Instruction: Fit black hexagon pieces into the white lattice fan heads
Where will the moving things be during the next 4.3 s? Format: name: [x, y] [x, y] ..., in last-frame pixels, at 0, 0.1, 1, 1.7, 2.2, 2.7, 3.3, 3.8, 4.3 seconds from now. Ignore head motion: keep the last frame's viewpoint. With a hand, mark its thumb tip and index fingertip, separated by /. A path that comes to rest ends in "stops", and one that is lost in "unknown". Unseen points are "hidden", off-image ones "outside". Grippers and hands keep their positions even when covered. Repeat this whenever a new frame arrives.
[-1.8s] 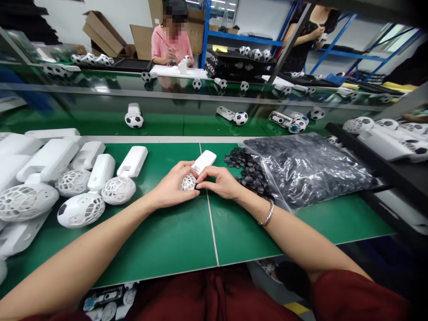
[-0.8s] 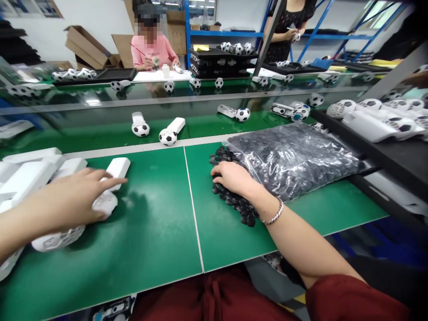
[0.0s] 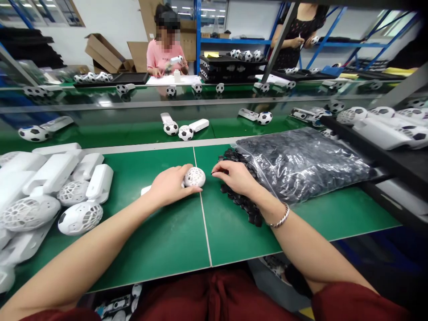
white soccer-ball handheld fan: [187, 179] [186, 180] [186, 180] [181, 182] [178, 182] [179, 180] [179, 179] [183, 180] [179, 179]
black hexagon piece: [213, 173] [207, 176] [194, 186] [184, 190] [181, 190] hidden hidden hidden hidden
black hexagon piece: hidden hidden hidden [204, 182] [197, 187] [195, 187] [194, 188] [195, 192] hidden
left hand: [200, 191]/[194, 168] [198, 188]/[192, 164] [195, 189]/[193, 168] [176, 185]/[195, 170] [193, 195]/[193, 170] [196, 190]/[192, 170] [196, 192]/[192, 172] [194, 196]/[197, 175] [191, 196]/[196, 177]
right hand: [214, 173]/[212, 175] [208, 177]/[207, 178] [217, 164]/[220, 164] [206, 184]/[201, 182] [200, 187]/[200, 187] [196, 188]/[201, 188] [195, 187]/[199, 187] [216, 162]/[216, 161] [217, 169]/[213, 168]

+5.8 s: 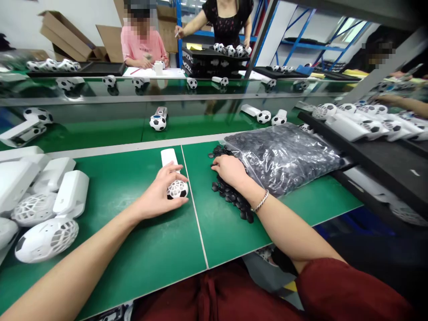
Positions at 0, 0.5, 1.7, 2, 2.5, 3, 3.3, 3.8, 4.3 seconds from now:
white soccer-ball handheld fan: [175, 181] [173, 181] [176, 183] [177, 182] [178, 180] [177, 177] [170, 135] [240, 126] [240, 126]
white soccer-ball handheld fan: [56, 225] [56, 225] [56, 225] [56, 225] [56, 225] [56, 225] [56, 225] [56, 225] [111, 213]
left hand: [186, 198]/[185, 182] [184, 199]/[182, 178] [185, 196]/[185, 184] [183, 195]/[182, 180] [182, 192]/[180, 180] [181, 190]/[180, 182] [176, 154]/[174, 143] [159, 185]/[158, 152] [124, 234]/[123, 200]
right hand: [214, 167]/[216, 166] [213, 164]/[212, 162] [183, 190]/[180, 193] [182, 191]/[183, 190] [181, 187]/[185, 187] [179, 187]/[188, 187] [203, 170]/[205, 163] [217, 164]/[218, 169] [199, 175]/[195, 175]

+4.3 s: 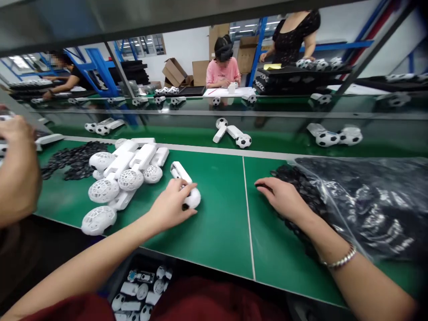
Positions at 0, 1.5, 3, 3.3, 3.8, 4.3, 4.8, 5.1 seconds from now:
white soccer-ball handheld fan: [188, 190] [233, 191] stops
left hand: [191, 208]/[196, 185] [241, 207]/[244, 179] [233, 199]/[238, 179] [224, 191]/[240, 181] [227, 197]/[243, 183] [245, 208]/[242, 184] [244, 205]/[243, 185] [242, 211]/[245, 187]
right hand: [259, 186]/[255, 185] [247, 200]/[247, 200] [269, 191]/[271, 192] [270, 194]/[269, 192] [271, 195]/[264, 195] [244, 203]/[249, 203] [242, 200]/[249, 200] [273, 193]/[277, 196]

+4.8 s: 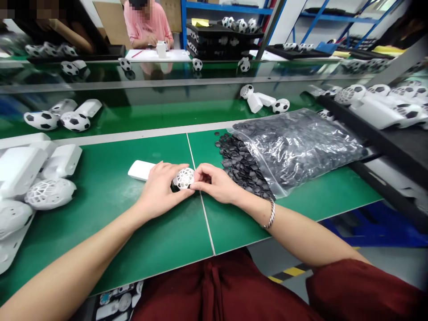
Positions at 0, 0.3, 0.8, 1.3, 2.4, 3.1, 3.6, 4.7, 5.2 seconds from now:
white soccer-ball handheld fan: [175, 177] [177, 179] [177, 178] [180, 178] [183, 178] [177, 177] [178, 178] [131, 104] [147, 103]
black hexagon piece: hidden hidden hidden [202, 181] [190, 193] hidden hidden hidden hidden
left hand: [193, 191]/[189, 169] [192, 198]/[191, 171] [186, 200]/[195, 176] [186, 200]/[195, 176] [192, 198]/[194, 177] [181, 198]/[185, 174] [177, 197]/[184, 172] [147, 113]/[138, 104] unknown
right hand: [189, 187]/[197, 184] [218, 167]/[221, 169] [219, 182]/[220, 181] [204, 181]/[203, 181] [201, 155]/[204, 152] [212, 158]/[210, 158] [188, 187]/[183, 189] [213, 158]/[214, 147] [223, 159]/[219, 161]

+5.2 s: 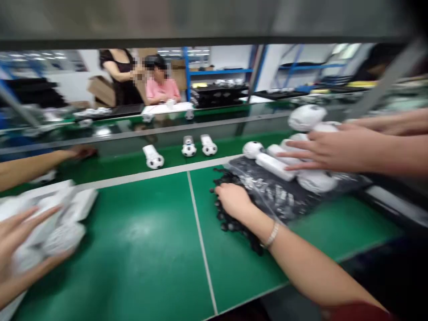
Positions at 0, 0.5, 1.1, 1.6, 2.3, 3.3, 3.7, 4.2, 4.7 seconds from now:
white soccer-ball handheld fan: [32, 245] [31, 245] [149, 245] [181, 226] [183, 223] [177, 220] [179, 217] [177, 219] [172, 216]
right hand: [223, 196]/[220, 198] [223, 197]/[224, 197] [215, 204]/[214, 204] [211, 203]/[209, 202] [210, 203]/[208, 204] [192, 226]/[191, 226] [189, 225]/[189, 207] [213, 192]/[213, 191] [197, 212]/[197, 212]

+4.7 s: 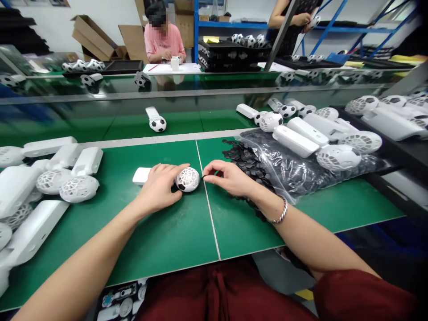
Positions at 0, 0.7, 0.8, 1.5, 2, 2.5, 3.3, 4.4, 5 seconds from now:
white soccer-ball handheld fan: [179, 179] [178, 178] [177, 179] [180, 179] [186, 179] [186, 181] stops
black hexagon piece: [203, 177] [196, 183] [196, 183] [194, 190] hidden hidden hidden hidden hidden
left hand: [181, 188]/[189, 167] [196, 186]/[189, 168] [196, 186]/[189, 168] [197, 195]/[193, 172] [193, 198]/[199, 175] [189, 200]/[200, 179] [194, 195]/[198, 179] [189, 198]/[192, 179] [191, 198]/[192, 180]
right hand: [205, 176]/[205, 177] [196, 183]/[199, 183] [196, 183]/[199, 183] [224, 170]/[227, 170] [224, 176]/[223, 175] [201, 193]/[196, 193] [203, 178]/[207, 179] [193, 193]/[191, 193] [193, 191]/[192, 194]

